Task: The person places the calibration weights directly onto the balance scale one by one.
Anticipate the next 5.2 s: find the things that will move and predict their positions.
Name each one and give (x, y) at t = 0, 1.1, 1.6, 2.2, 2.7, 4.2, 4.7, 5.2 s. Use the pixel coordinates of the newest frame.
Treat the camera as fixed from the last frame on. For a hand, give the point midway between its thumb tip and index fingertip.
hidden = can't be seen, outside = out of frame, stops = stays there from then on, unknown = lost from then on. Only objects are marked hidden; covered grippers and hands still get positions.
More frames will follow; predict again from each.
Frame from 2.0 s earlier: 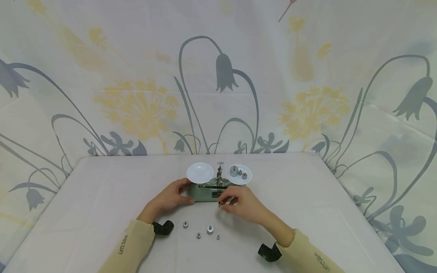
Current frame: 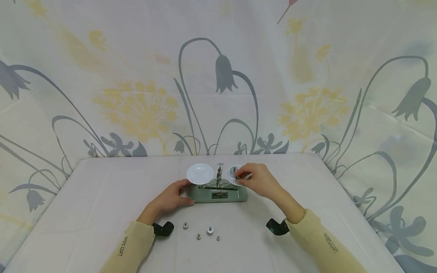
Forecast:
left hand: (198, 192) (198, 192) (198, 192) (198, 192) (198, 192) (196, 190) (188, 192) (184, 204)
right hand: (238, 179) (240, 175) (249, 169) (257, 173) (255, 181) (244, 190) stops

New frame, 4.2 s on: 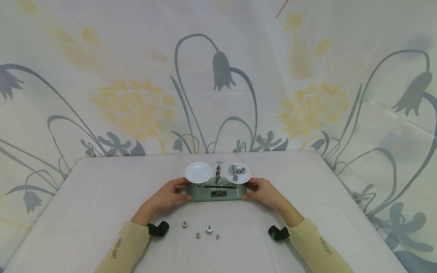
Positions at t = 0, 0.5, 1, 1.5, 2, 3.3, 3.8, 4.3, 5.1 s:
medium steel calibration weight: (184, 224) (184, 224) (184, 224) (184, 224) (184, 224) (186, 225) (187, 224) (185, 221) (179, 198)
left hand: (195, 188) (187, 191) (183, 203) (188, 220) (189, 226) (191, 225) (191, 223) (190, 220) (183, 199)

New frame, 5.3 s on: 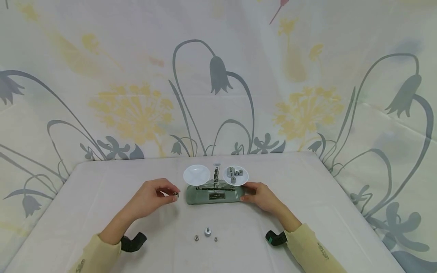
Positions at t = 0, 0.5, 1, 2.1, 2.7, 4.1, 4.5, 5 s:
medium steel calibration weight: (176, 195) (177, 180) (182, 168) (201, 166) (202, 170) stops
left hand: (180, 195) (181, 181) (185, 169) (204, 166) (206, 170) (196, 172) (193, 181) (194, 196)

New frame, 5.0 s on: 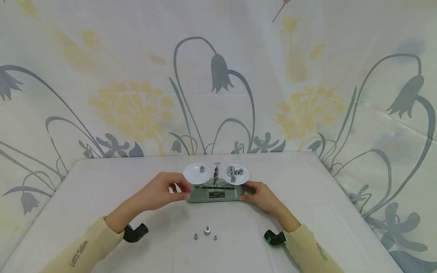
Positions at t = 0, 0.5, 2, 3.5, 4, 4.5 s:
small steel calibration weight: (196, 236) (196, 236) (196, 236) (195, 227) (191, 220) (184, 210)
left hand: (193, 194) (197, 212) (202, 238) (198, 228) (194, 221) (188, 210)

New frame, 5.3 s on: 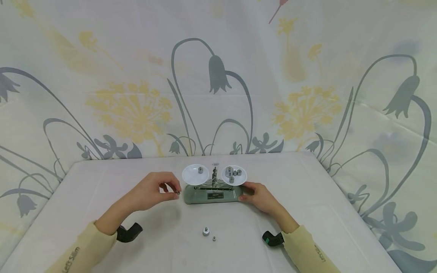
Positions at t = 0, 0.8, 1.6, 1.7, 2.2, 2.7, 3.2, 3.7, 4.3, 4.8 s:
small steel calibration weight: (178, 193) (184, 179) (195, 171) (196, 171) (203, 172) stops
left hand: (183, 194) (187, 180) (197, 172) (198, 172) (204, 173) (206, 173) (204, 177) (206, 188) (207, 202) (208, 218)

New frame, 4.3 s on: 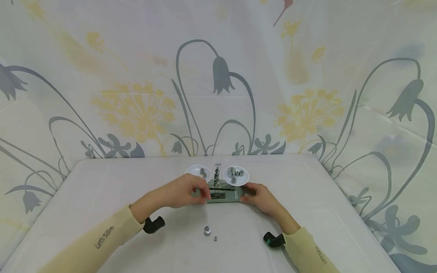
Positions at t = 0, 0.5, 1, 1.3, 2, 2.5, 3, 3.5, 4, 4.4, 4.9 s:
large steel calibration weight: (207, 231) (207, 231) (207, 231) (207, 231) (207, 231) (207, 231) (205, 226) (199, 217) (190, 209) (181, 201) (174, 190)
left hand: (209, 202) (210, 217) (211, 229) (211, 232) (211, 234) (210, 233) (208, 228) (202, 218) (194, 209) (186, 202) (178, 192)

